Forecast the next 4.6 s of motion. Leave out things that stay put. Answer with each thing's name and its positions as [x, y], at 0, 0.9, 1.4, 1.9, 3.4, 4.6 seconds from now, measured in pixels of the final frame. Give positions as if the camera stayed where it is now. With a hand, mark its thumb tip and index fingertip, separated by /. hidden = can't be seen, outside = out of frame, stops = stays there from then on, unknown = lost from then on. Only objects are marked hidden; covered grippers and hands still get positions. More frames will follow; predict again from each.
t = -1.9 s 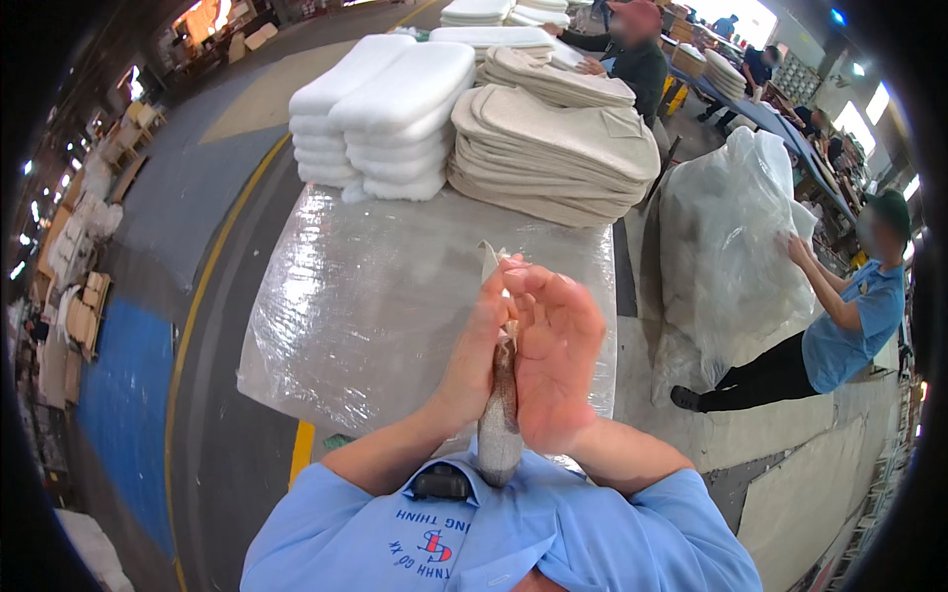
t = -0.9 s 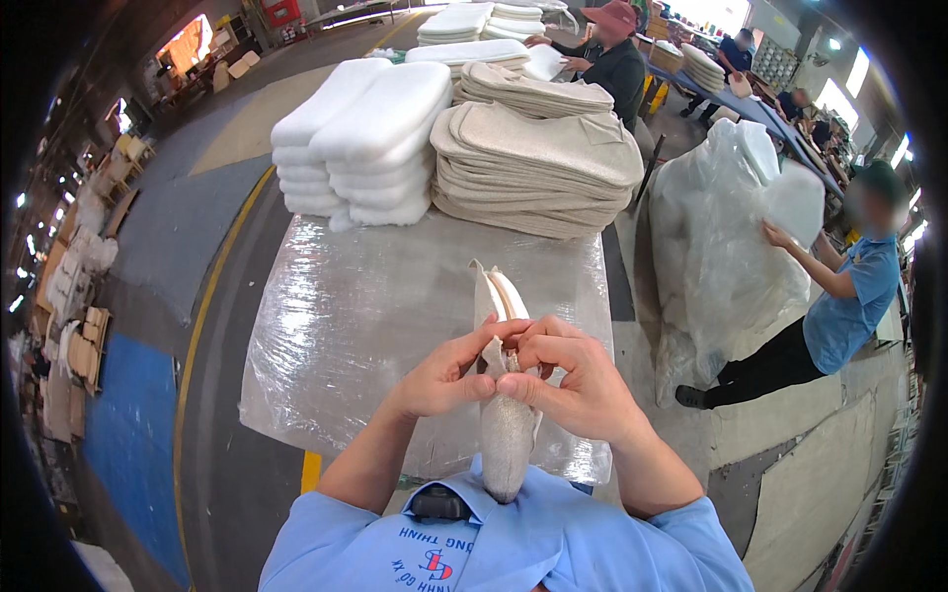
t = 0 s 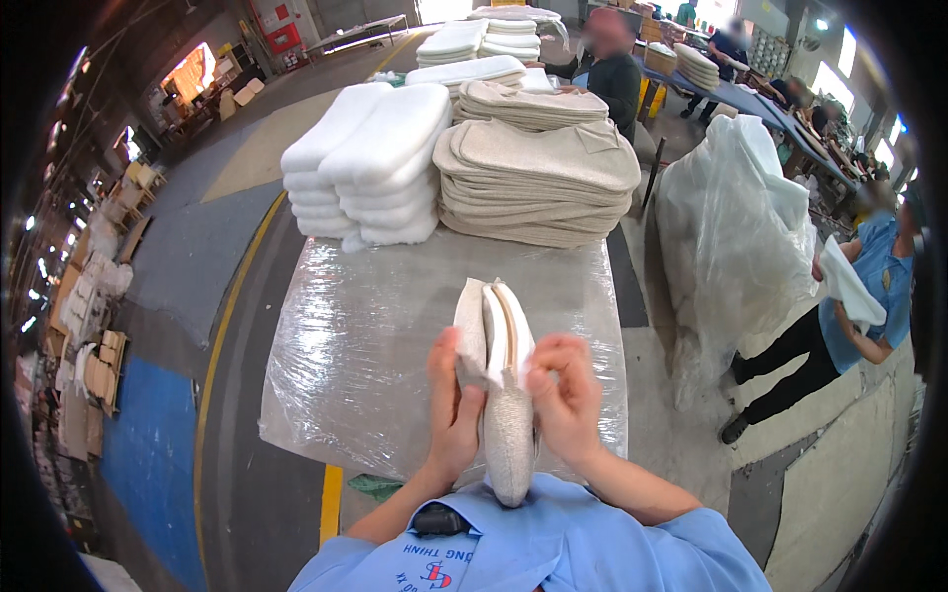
beige fabric-covered cushion: [505, 388] [504, 313] [520, 350] [512, 394] [541, 410] outside
left hand: [471, 381]/[459, 337] [488, 322]/[491, 292] [577, 376]/[581, 331] [423, 395]/[423, 395] [422, 460]/[441, 446] outside
right hand: [526, 374]/[533, 364] [539, 308]/[533, 272] [590, 341]/[565, 321] [623, 323]/[621, 320] [630, 337]/[608, 335] outside

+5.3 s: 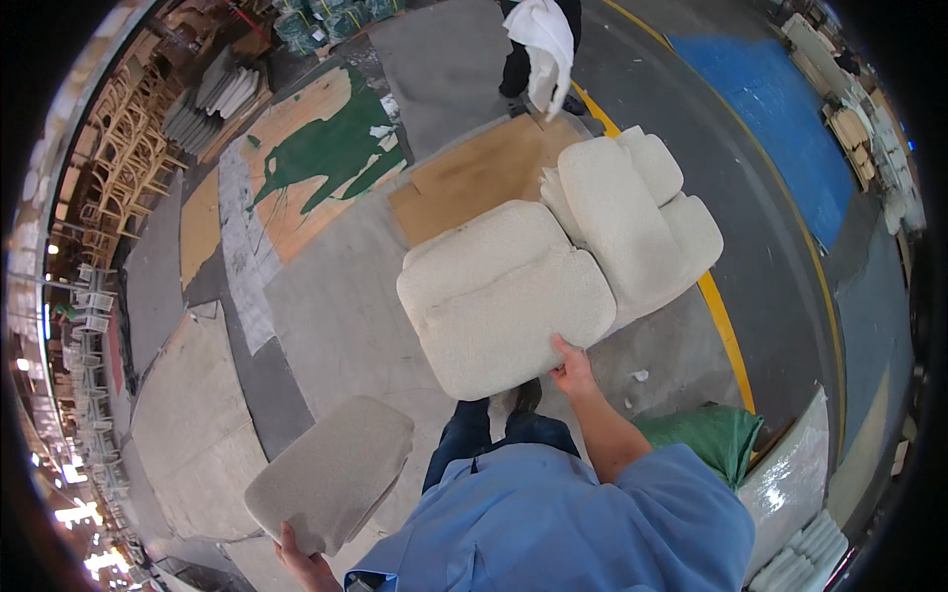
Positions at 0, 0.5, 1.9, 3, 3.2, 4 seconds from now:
beige fabric-covered cushion: [330, 474] [310, 397] [462, 302] [468, 313] [480, 349] [564, 488]
beige fabric-covered cushion: [518, 326] [517, 326] [549, 325] hidden hidden hidden
left hand: [283, 526]/[280, 512] [241, 438]/[244, 428] [466, 451]/[459, 433] [450, 339]/[453, 332] [450, 333]/[455, 333] [553, 555]/[553, 544]
right hand: [555, 335]/[558, 332] [552, 340]/[560, 334] [480, 217]/[488, 189] [505, 349]/[532, 330] [516, 395]/[537, 386] [490, 586]/[491, 583]

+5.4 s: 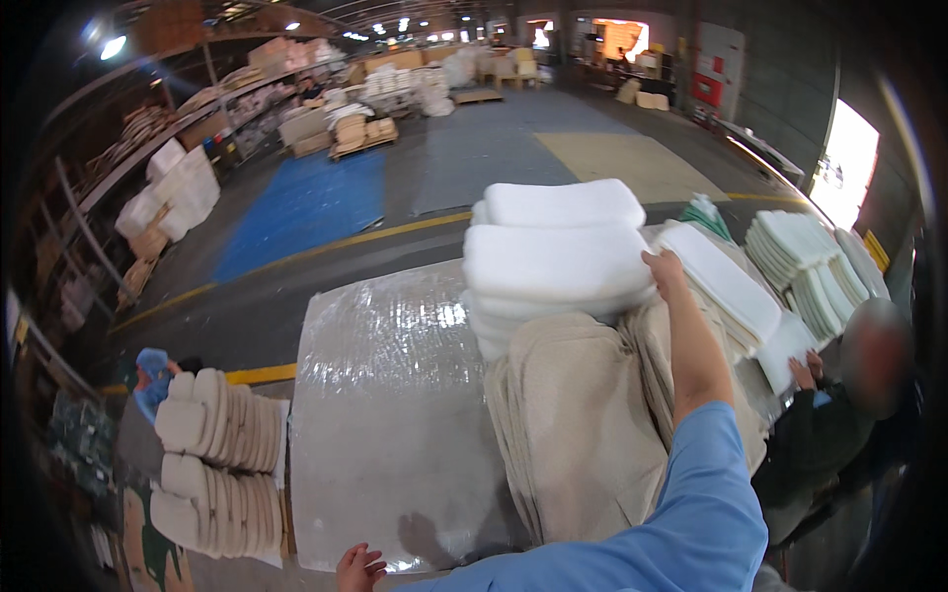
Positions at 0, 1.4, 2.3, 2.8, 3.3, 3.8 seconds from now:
white foam pad: [560, 260] [394, 484] [394, 508] [386, 507] [392, 510] [408, 458]
left hand: [363, 541]/[365, 536] [294, 503]/[300, 496] [320, 517]/[294, 493] [303, 510]/[286, 492] [308, 513]/[318, 513] [346, 560]/[357, 559]
right hand: [639, 249]/[654, 249] [464, 474]/[478, 446] [391, 528]/[402, 497] [432, 493]/[452, 467] [403, 552]/[398, 549] [411, 504]/[421, 469]

